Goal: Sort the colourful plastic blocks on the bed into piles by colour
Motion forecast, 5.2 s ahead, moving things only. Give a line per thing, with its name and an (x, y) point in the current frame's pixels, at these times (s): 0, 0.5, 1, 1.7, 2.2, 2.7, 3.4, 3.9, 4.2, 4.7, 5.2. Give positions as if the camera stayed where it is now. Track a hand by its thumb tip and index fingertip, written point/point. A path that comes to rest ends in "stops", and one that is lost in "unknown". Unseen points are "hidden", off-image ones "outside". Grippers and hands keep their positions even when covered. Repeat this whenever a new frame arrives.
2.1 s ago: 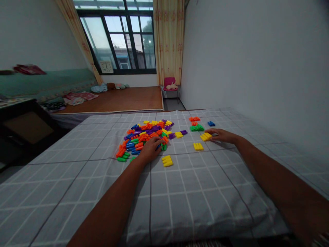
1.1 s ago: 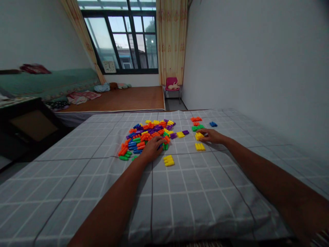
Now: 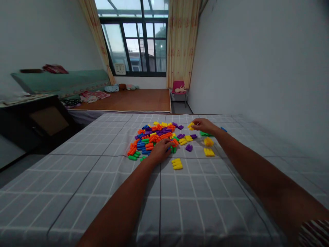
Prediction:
yellow plastic block: (191, 126) (217, 142) (216, 143) hidden hidden hidden hidden hidden (217, 144) hidden hidden
yellow plastic block: hidden hidden hidden hidden hidden (165, 129) (165, 129) (177, 127) (205, 130) (210, 141) (209, 140)
right hand: (192, 127)/(191, 126) (215, 138)/(218, 142) (217, 147)/(212, 140) (187, 141)/(185, 136) (172, 125)/(169, 124) (167, 131)/(164, 128) (165, 132)/(163, 128) (178, 129)/(175, 126) (207, 133)/(204, 129) (212, 149)/(207, 146) (212, 155)/(204, 151)

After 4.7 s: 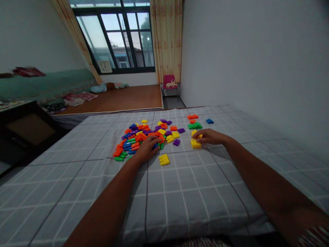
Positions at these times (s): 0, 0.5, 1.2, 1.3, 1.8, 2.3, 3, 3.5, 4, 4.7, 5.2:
yellow plastic block: hidden hidden hidden hidden (160, 132) (197, 130) (210, 140) stops
left hand: (159, 147)/(163, 142) (159, 147)/(162, 142) (159, 147)/(163, 142) (160, 147)/(163, 142) (152, 144)/(154, 139) (152, 143)/(155, 138) (152, 143)/(154, 138) (152, 143)/(154, 138) (152, 144)/(154, 139) (146, 141)/(149, 140) (140, 140)/(142, 137)
right hand: (197, 141)/(194, 139) (198, 148)/(191, 145) (192, 143)/(188, 140) (185, 141)/(182, 139) (163, 134)/(157, 133) (199, 129)/(198, 125) (210, 137)/(211, 136) (209, 143)/(207, 136) (207, 133)/(206, 131) (148, 123)/(145, 121) (150, 135)/(148, 134)

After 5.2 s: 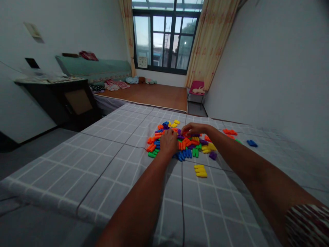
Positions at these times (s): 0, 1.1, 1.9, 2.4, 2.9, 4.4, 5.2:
yellow plastic block: hidden (234, 134) (244, 151) (245, 153) hidden hidden (245, 154)
orange plastic block: hidden hidden hidden hidden hidden (229, 149) (242, 130)
left hand: (176, 139)/(177, 137) (176, 139)/(176, 139) (176, 139)/(176, 139) (176, 139)/(176, 139) (187, 146)/(190, 143) (175, 139)/(172, 138) (176, 139)/(177, 136)
right hand: (186, 137)/(182, 136) (235, 139)/(231, 131) (249, 155)/(242, 147) (248, 155)/(243, 148) (224, 149)/(219, 146) (221, 153)/(216, 145) (236, 134)/(235, 129)

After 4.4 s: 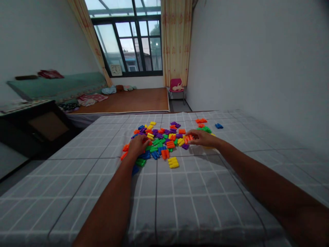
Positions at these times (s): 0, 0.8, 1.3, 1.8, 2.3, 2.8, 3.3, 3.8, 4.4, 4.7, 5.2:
orange plastic block: (189, 139) (203, 118) (208, 117) (208, 120) (205, 124) (203, 125) (206, 125) stops
left hand: (149, 141)/(147, 140) (150, 141)/(151, 138) (149, 142)/(149, 139) (149, 141)/(150, 138) (149, 142)/(150, 138) (149, 142)/(150, 139) (145, 138)/(146, 136) (140, 137)/(142, 135) (145, 143)/(145, 139) (148, 142)/(151, 136) (122, 142)/(126, 135)
right hand: (188, 143)/(184, 137) (202, 122)/(201, 119) (210, 119)/(206, 115) (209, 123)/(206, 119) (208, 127)/(204, 124) (205, 125)/(205, 124) (172, 142)/(169, 139) (173, 140)/(171, 140) (178, 138)/(176, 137) (178, 138)/(175, 137) (162, 135)/(160, 135)

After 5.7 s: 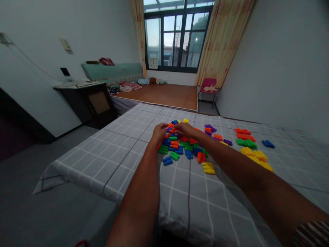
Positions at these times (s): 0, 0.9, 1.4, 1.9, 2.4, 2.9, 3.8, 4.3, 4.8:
orange plastic block: (172, 129) (250, 122) (252, 130) (254, 131) (257, 133) (257, 133) hidden hidden hidden
orange plastic block: (175, 144) (175, 144) (175, 144) (175, 144) (175, 144) (178, 143) (225, 125) (237, 128) hidden
left hand: (167, 130)/(170, 126) (169, 123)/(166, 122) (167, 126)/(165, 125) (173, 133)/(171, 129) (167, 128)/(169, 125) (171, 129)/(175, 128) (192, 136)/(190, 133) (190, 133)/(188, 132) (185, 135)/(187, 133)
right hand: (176, 132)/(172, 131) (244, 126)/(242, 120) (251, 134)/(250, 131) (222, 125)/(221, 125) (195, 140)/(191, 139) (180, 148)/(179, 140) (223, 129)/(222, 122) (237, 130)/(236, 127) (228, 128)/(225, 125)

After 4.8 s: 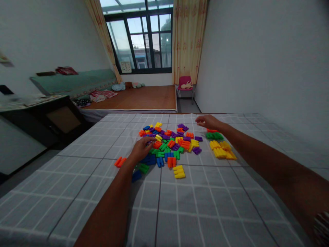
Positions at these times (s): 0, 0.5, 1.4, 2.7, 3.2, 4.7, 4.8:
orange plastic block: (190, 135) (190, 135) (181, 130) (217, 121) (214, 123) hidden hidden
orange plastic block: (185, 145) (194, 155) (192, 155) (192, 155) (192, 155) hidden hidden
left hand: (154, 143)/(157, 141) (155, 148)/(158, 147) (148, 144)/(149, 142) (149, 145)/(151, 144) (149, 145)/(150, 145) (132, 144)/(136, 138) (131, 144)/(136, 138)
right hand: (198, 125)/(195, 123) (194, 146)/(194, 147) (182, 132)/(177, 127) (219, 122)/(214, 118) (216, 124)/(212, 119) (152, 132)/(155, 131) (149, 130)/(151, 130)

